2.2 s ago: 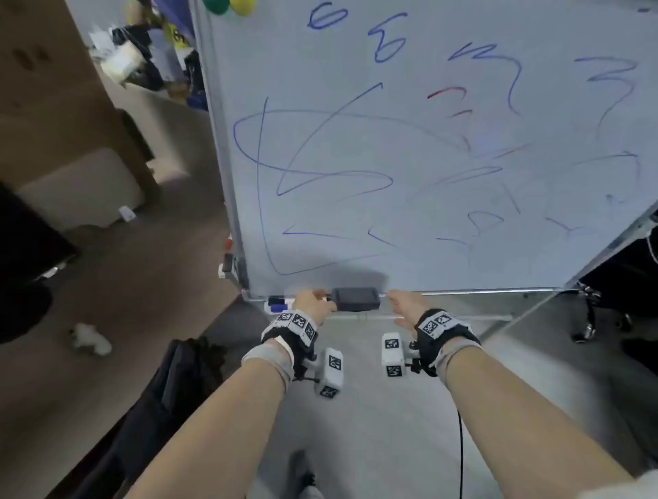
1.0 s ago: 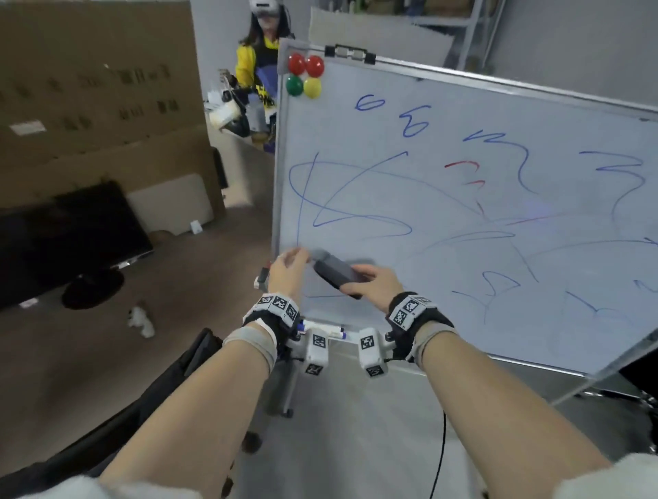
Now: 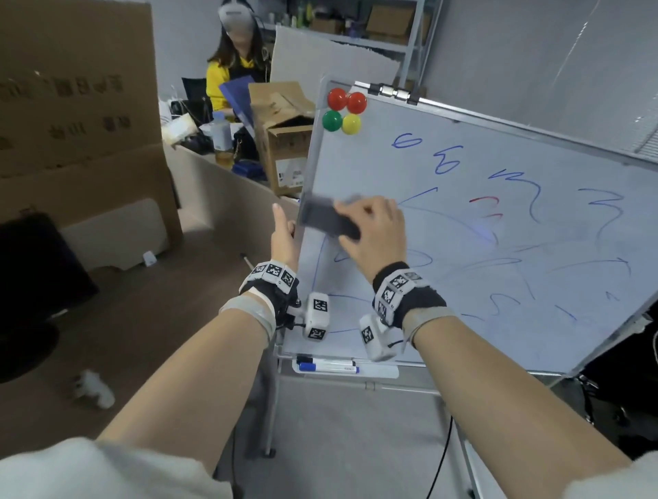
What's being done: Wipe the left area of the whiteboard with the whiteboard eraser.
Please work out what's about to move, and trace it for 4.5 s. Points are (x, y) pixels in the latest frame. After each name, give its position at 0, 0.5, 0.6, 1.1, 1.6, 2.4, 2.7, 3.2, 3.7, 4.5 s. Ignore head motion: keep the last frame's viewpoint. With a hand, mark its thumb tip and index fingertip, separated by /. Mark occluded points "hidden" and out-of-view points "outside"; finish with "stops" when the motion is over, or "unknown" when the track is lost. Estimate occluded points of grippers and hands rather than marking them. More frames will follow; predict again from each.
dark gray whiteboard eraser: (331, 220) (323, 294) (323, 293) (320, 339) (338, 315) (362, 242) (366, 232) (361, 250) (409, 149) (486, 192)
left hand: (278, 200)/(302, 221) (271, 256)/(290, 266) (272, 276)/(288, 285) (274, 284)/(279, 288) (273, 283)/(285, 292) (281, 237)/(286, 255) (295, 191)/(305, 206) (293, 200)/(307, 215) (311, 149)/(319, 170) (306, 151)/(314, 165)
right hand: (345, 240)/(341, 204) (338, 313)/(329, 285) (338, 311)/(329, 283) (339, 349)/(327, 333) (349, 335)/(350, 312) (374, 264)/(381, 232) (380, 256)/(380, 224) (375, 274)/(377, 245) (410, 176)/(433, 136) (466, 204)/(505, 192)

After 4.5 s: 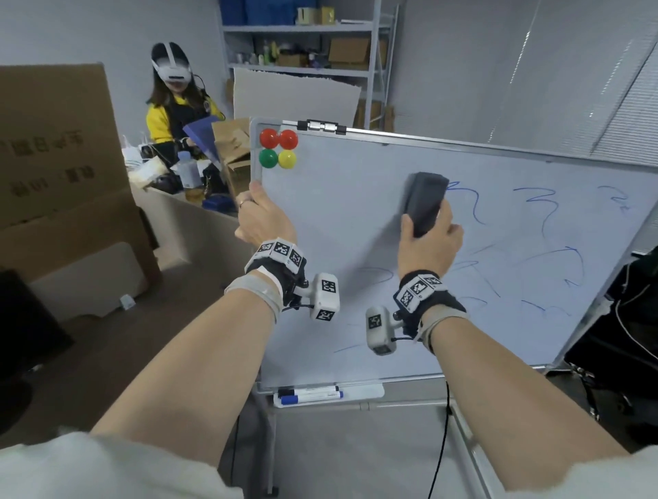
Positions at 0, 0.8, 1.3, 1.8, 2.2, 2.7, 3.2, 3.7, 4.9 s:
dark gray whiteboard eraser: (425, 204) (347, 271) (399, 252) (363, 285) (347, 323) (340, 335) (376, 354) (397, 334) (451, 329)
left hand: (246, 185)/(260, 197) (248, 268)/(258, 279) (247, 273)/(259, 281) (249, 304)/(252, 309) (249, 309)/(254, 313) (246, 309)/(255, 314) (256, 312)/(252, 312) (321, 381)/(296, 400) (430, 382)/(426, 385)
right hand: (407, 217)/(441, 202) (347, 291)/(363, 270) (389, 271)/(413, 253) (373, 304)/(380, 282) (359, 342)/(360, 320) (351, 352)/(355, 330) (395, 372)/(390, 350) (417, 344)/(406, 324) (458, 342)/(458, 318)

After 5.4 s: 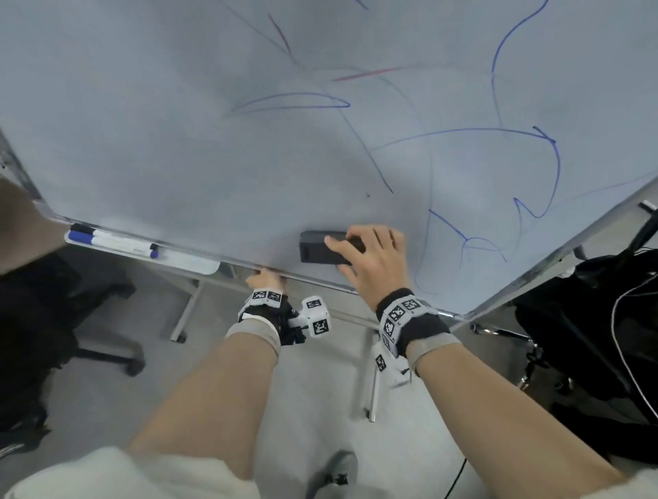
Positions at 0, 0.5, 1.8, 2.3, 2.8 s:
dark gray whiteboard eraser: (330, 248) (382, 211) (435, 262) (435, 278) (439, 278)
left hand: (268, 266)/(268, 268) (293, 258)/(307, 267) (343, 281)/(353, 284) (366, 277)/(379, 284) (370, 286)/(387, 286)
right hand: (345, 262)/(335, 238) (392, 230)/(395, 201) (446, 280)/(444, 254) (451, 292)/(442, 272) (452, 292)/(447, 274)

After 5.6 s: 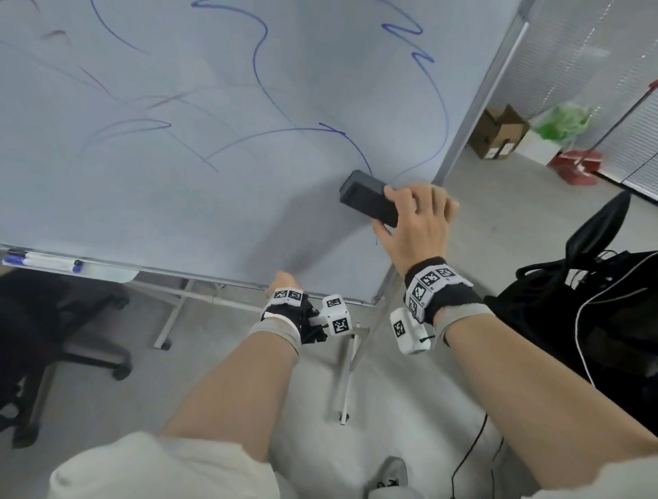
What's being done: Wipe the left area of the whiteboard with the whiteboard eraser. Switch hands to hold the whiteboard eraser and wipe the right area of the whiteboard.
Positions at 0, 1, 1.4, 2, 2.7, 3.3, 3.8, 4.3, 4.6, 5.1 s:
dark gray whiteboard eraser: (371, 200) (373, 244) (336, 241) (328, 195) (387, 164) (465, 122) (427, 54) (403, 12) (435, 47) (380, 7)
left hand: (293, 273)/(294, 279) (388, 237)/(357, 242) (350, 231)/(321, 240) (344, 185)/(313, 191) (412, 156)/(368, 154) (492, 132)/(451, 107) (458, 62)/(416, 46) (434, 16)/(390, 0) (459, 54)/(422, 29) (401, 11)/outside
right hand: (381, 219)/(392, 197) (426, 229)/(422, 219) (425, 230)/(422, 216) (436, 212)/(424, 213) (470, 178)/(448, 154) (474, 185)/(451, 173) (471, 182)/(445, 172) (477, 109)/(470, 106) (478, 112)/(479, 121) (472, 112)/(477, 115)

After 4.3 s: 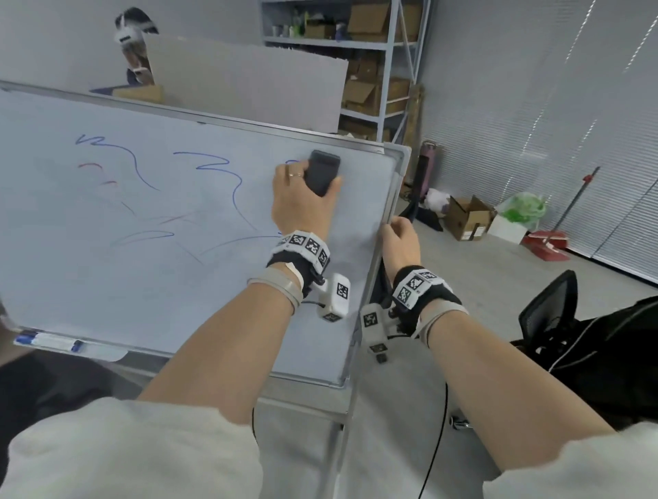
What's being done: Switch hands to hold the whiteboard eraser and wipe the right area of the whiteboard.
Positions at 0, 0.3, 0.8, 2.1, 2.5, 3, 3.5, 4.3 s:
dark gray whiteboard eraser: (320, 176) (345, 193) (304, 174) (197, 160) (150, 151) (85, 142) (58, 157) (113, 190)
left hand: (338, 178)/(312, 169) (359, 197)/(336, 182) (316, 177)/(294, 169) (209, 157)/(190, 153) (159, 150)/(145, 144) (92, 138)/(81, 136) (63, 147)/(54, 152) (120, 189)/(111, 182)
right hand: (384, 226)/(382, 224) (386, 228)/(390, 233) (382, 228)/(388, 229) (293, 140)/(305, 149) (200, 127)/(218, 124) (164, 117)/(185, 114) (118, 113)/(136, 99) (139, 127)/(148, 103)

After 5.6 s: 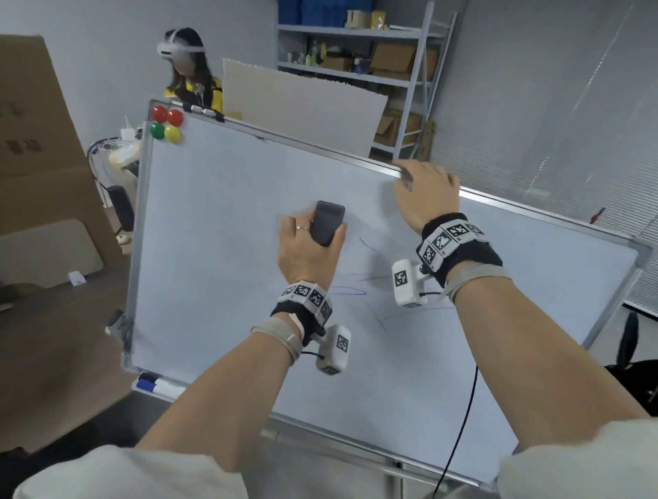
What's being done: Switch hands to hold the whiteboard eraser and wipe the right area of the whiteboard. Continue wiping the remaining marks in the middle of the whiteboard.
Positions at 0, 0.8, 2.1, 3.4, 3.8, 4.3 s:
dark gray whiteboard eraser: (325, 225) (451, 255) (503, 304) (453, 249) (472, 260) (432, 270)
left hand: (342, 225)/(317, 214) (470, 257)/(441, 246) (522, 310)/(493, 290) (474, 254)/(442, 245) (497, 250)/(462, 249) (401, 247)/(398, 253)
right hand: (403, 177)/(395, 164) (543, 207)/(535, 210) (581, 254)/(568, 214) (469, 300)/(482, 269) (457, 284)/(491, 265) (435, 289)/(446, 256)

